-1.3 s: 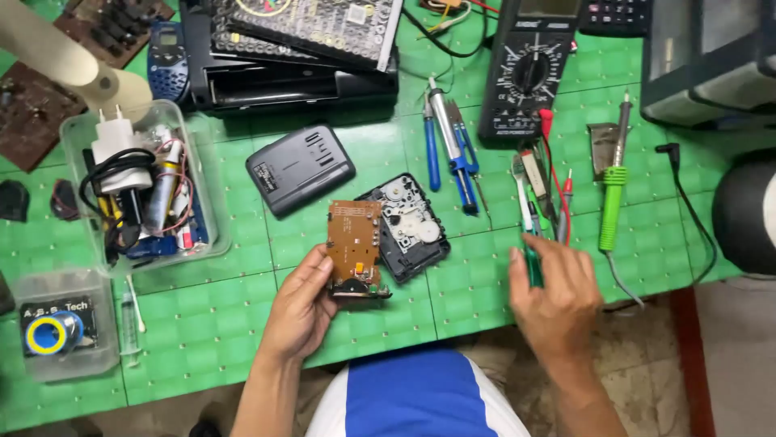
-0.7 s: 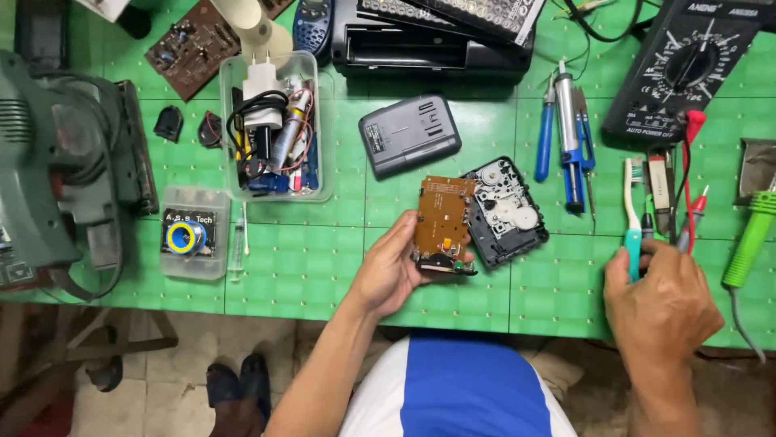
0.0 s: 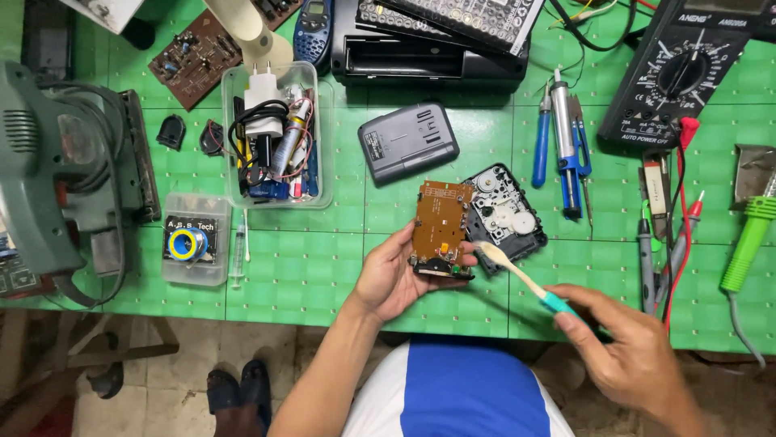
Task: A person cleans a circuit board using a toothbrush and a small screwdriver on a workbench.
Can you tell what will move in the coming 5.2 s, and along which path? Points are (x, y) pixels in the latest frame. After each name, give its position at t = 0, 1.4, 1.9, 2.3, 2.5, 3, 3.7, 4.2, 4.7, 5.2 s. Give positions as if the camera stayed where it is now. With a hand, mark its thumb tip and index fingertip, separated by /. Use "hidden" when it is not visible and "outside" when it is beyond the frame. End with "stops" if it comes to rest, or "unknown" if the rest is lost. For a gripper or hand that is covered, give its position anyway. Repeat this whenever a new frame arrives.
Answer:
teal and white toothbrush: (546, 296) (508, 272) (515, 278) (499, 275) (507, 268) (494, 280) (547, 274) (495, 278) (494, 283) (513, 288)
right hand: (563, 321)/(553, 291) (536, 283)/(515, 262) (544, 295)/(521, 269) (532, 289)/(509, 264) (556, 296)/(518, 255) (525, 295)/(501, 267) (573, 289)/(558, 261) (524, 289)/(504, 267) (519, 293)/(504, 275) (535, 302)/(520, 277)

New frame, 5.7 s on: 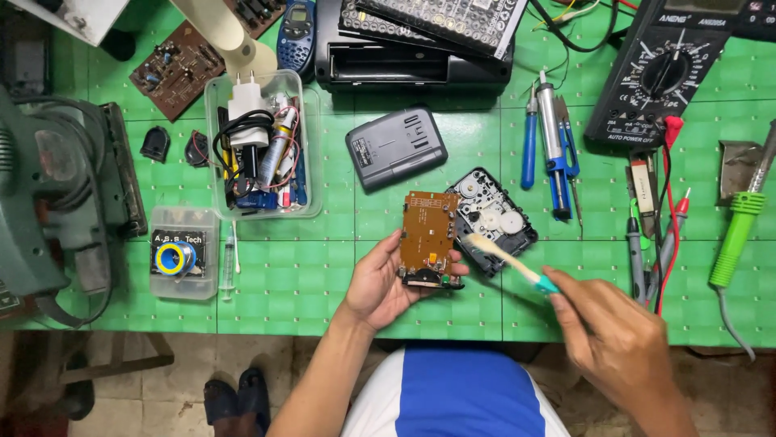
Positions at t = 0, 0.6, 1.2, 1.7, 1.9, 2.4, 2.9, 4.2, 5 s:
teal and white toothbrush: (537, 279) (535, 232) (521, 228) (473, 236) (481, 237) (503, 283) (497, 269) (612, 262) (602, 231)
right hand: (555, 297)/(548, 272) (557, 243)/(549, 224) (543, 243)/(530, 221) (493, 243)/(482, 224) (504, 245)/(490, 227) (524, 299)/(511, 272) (520, 281)/(504, 258) (610, 294)/(630, 269) (607, 261)/(614, 246)

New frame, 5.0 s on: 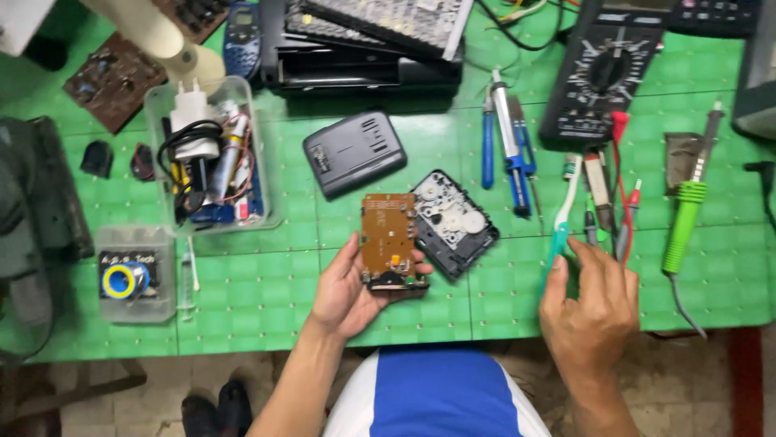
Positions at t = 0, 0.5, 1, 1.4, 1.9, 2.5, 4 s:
thin metal pick tool: (536, 197) (536, 197) hidden hidden hidden (414, 287) (617, 214)
left hand: (357, 235)/(411, 236) (353, 235)/(407, 234) (355, 234)/(408, 235) (356, 234)/(409, 235) (358, 232)/(411, 228) (363, 231)/(415, 233) (359, 256)/(398, 237)
right hand: (568, 256)/(573, 241) (538, 217)/(548, 207) (510, 167)/(531, 169) (519, 175)/(542, 176) (535, 209)/(536, 209) (417, 295)/(417, 289) (605, 214)/(604, 202)

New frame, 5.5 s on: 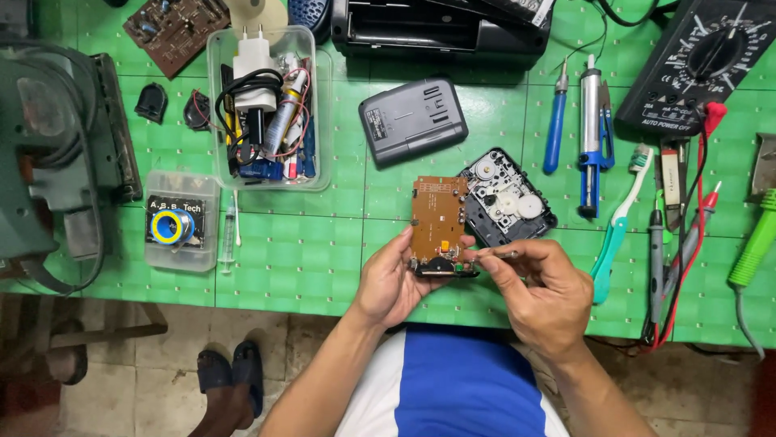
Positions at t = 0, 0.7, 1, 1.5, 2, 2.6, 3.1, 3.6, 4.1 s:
thin metal pick tool: (491, 255) (492, 253) (493, 255) (493, 259) (494, 262) (650, 239) (635, 239) (635, 239) hidden
right hand: (489, 258)/(506, 251) (480, 252)/(496, 252) (478, 253)/(495, 253) (479, 255)/(495, 258) (475, 258)/(486, 257) (645, 247)/(654, 238) (736, 276)/(726, 263) (735, 327)/(729, 314) (606, 231)/(614, 224)

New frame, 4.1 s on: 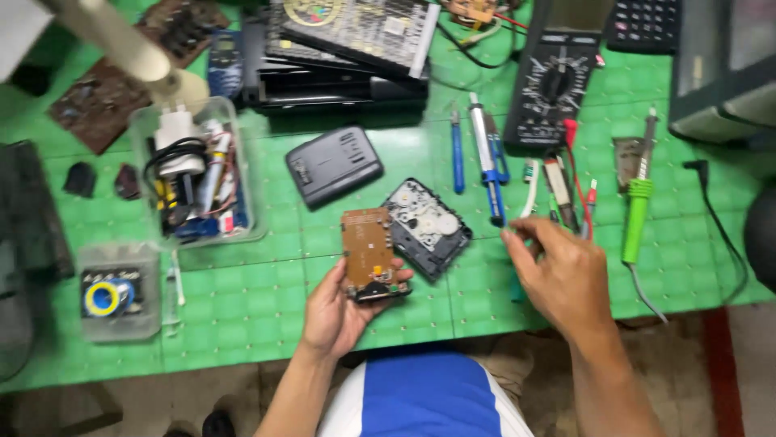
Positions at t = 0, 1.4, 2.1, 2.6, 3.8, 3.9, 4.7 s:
blue craft knife: (457, 151) (489, 211) (235, 210) (224, 195) stops
dark blue-handled screwdriver: hidden hidden hidden hidden (213, 135) (214, 139) (452, 291)
left hand: (342, 258)/(384, 247) (351, 256)/(386, 239) (356, 251)/(397, 257) (352, 252)/(391, 254) (356, 255)/(395, 251) (357, 255)/(397, 251) (344, 258)/(386, 247)
right hand: (509, 235)/(514, 228) (485, 224)/(499, 197) (215, 201)/(228, 166) (208, 167)/(235, 166) (220, 140)/(227, 144) (217, 137)/(227, 140) (478, 295)/(479, 281)

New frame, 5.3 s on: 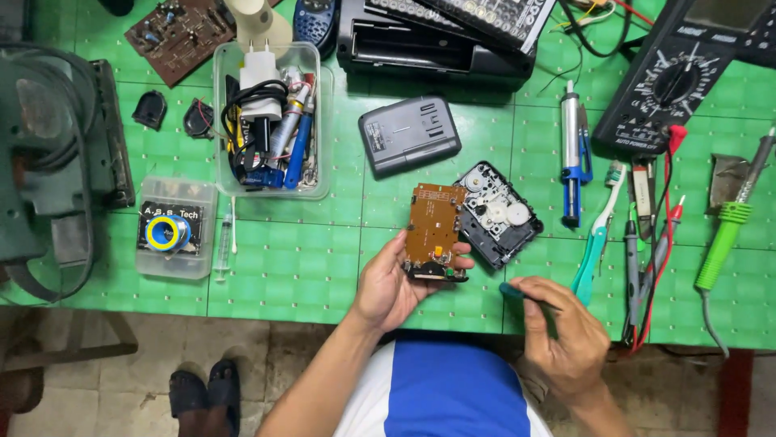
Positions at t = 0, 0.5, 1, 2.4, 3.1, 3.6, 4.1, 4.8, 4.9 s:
dark blue-handled screwdriver: (519, 294) (519, 301) (497, 290) (490, 276) (491, 275) (544, 296) (543, 297) (540, 336) (538, 343)
left hand: (405, 232)/(452, 226) (407, 236)/(452, 231) (409, 238)/(450, 229) (413, 243)/(456, 242) (412, 242)/(454, 241) (417, 243)/(449, 233) (407, 240)/(392, 212) (479, 308)/(479, 312) (477, 322)/(472, 328)
right hand: (524, 301)/(524, 292) (520, 312)/(524, 293) (498, 292)/(501, 285) (493, 284)/(495, 270) (495, 285)/(495, 272) (551, 306)/(548, 290) (548, 307)/(549, 291) (544, 345)/(543, 329) (543, 355)/(544, 337)

